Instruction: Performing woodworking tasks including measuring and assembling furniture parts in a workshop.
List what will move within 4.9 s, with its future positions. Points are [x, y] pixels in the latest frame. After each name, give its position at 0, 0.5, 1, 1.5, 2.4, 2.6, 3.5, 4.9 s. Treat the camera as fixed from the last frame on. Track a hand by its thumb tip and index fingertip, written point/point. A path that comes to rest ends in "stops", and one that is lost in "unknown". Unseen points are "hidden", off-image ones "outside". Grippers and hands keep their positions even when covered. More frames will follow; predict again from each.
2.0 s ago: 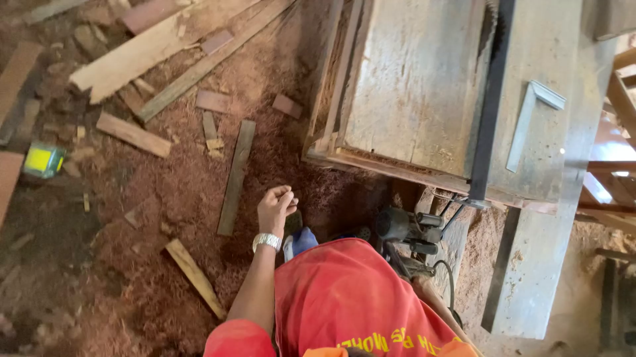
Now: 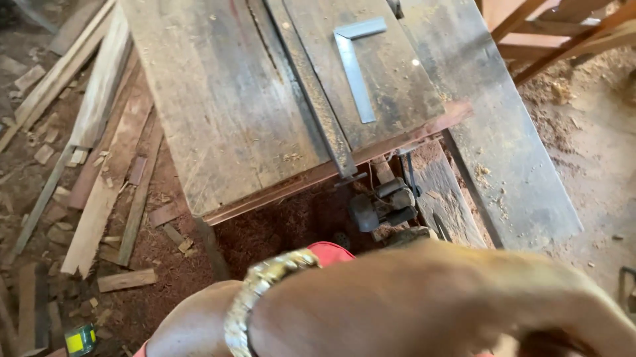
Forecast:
claw hammer: hidden [405, 270] [382, 254] [346, 231] [262, 171] [236, 175] [249, 213] [167, 202]
small nail: hidden [253, 209] [193, 259] [175, 230] [180, 218] [171, 209] hidden [205, 199]
right hand: [391, 278]/[400, 292] [401, 278]/[414, 291] [379, 268]/[389, 268] [357, 257]/[365, 253] [260, 199]/[268, 192] [236, 206]/[245, 193] [246, 234]/[259, 220] [173, 215]/[183, 194]

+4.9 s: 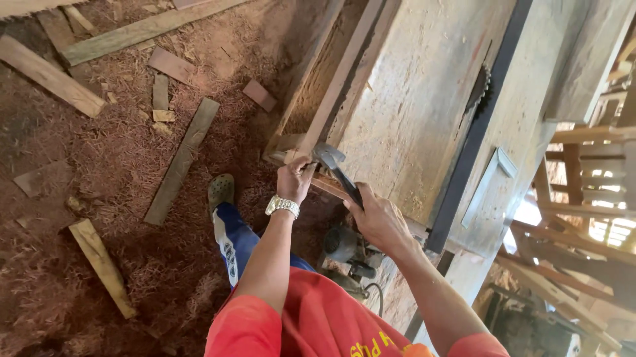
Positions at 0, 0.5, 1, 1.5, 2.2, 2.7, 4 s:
claw hammer: [341, 177] [344, 172] [346, 161] [339, 157] [329, 164] [341, 162] [339, 238]
left hand: [312, 167]/[312, 160] [315, 164]/[315, 157] [315, 169]/[316, 156] [330, 173]/[314, 151] [308, 168]/[306, 153] [333, 175]/[317, 158] [201, 323]/[199, 312]
right hand: [348, 200]/[359, 184] [348, 194]/[359, 184] [348, 185]/[360, 178] [344, 180]/[356, 173] [341, 184]/[354, 177] [347, 189]/[365, 182] [340, 249]/[345, 256]

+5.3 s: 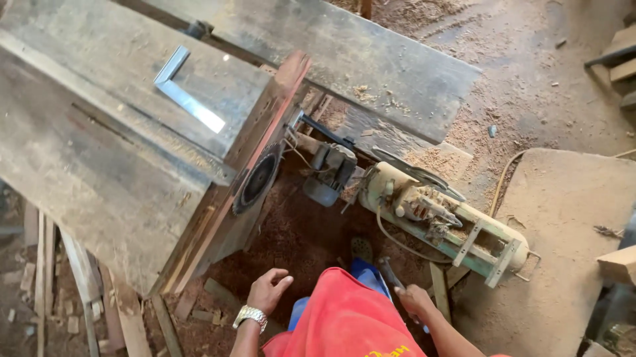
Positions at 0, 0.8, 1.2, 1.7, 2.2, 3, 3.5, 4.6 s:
claw hammer: [396, 283] [357, 242] [341, 198] [295, 125] [302, 116] [333, 90] [347, 222] hidden
left hand: [288, 277]/[284, 272] [241, 91]/[242, 91] [257, 64]/[253, 53] [258, 64]/[254, 52] [257, 63]/[252, 50] [255, 67]/[251, 55] [241, 68]/[240, 59] [294, 272]/[289, 273]
right hand: [394, 288]/[407, 307] [357, 251]/[362, 267] [339, 202]/[336, 216] [292, 124]/[287, 132] [295, 117]/[291, 126] [327, 105]/[332, 107] [341, 239]/[350, 247] outside

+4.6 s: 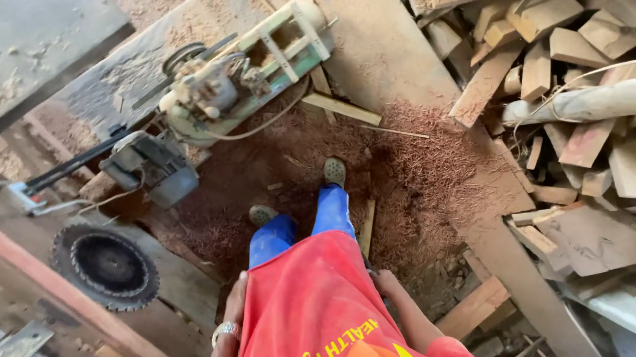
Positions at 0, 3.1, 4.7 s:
claw hammer: hidden [401, 222] outside
left hand: [244, 272]/[249, 274] [292, 320]/[293, 322] outside
right hand: [366, 270]/[375, 278] [402, 235]/[412, 241] outside

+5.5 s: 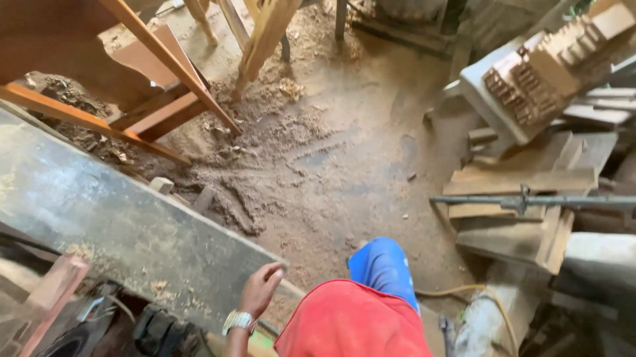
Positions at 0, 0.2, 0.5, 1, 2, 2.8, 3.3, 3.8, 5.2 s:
claw hammer: [421, 235] [404, 191] [383, 135] [306, 36] outside outside hidden hidden hidden
left hand: [281, 273]/[280, 264] [259, 199]/[261, 195] [257, 73]/[259, 72] outside outside outside outside outside outside

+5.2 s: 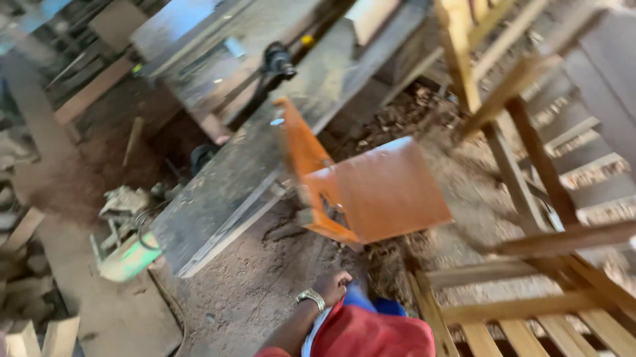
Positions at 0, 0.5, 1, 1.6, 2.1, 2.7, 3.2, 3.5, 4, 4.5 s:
claw hammer: hidden hidden [327, 277] [311, 199] [264, 137] [208, 88] [200, 82] [180, 63] [172, 36] [171, 39]
long dark nail: hidden [222, 316] [187, 205] [148, 85] hidden hidden hidden hidden hidden hidden
left hand: [344, 286]/[350, 278] [225, 328]/[229, 324] [171, 257]/[177, 259] [153, 91]/[151, 91] [177, 69]/[173, 66] [179, 71]/[172, 62] [180, 71]/[164, 53] [181, 71]/[164, 54] [185, 75]/[164, 53] [179, 68]/[162, 49]

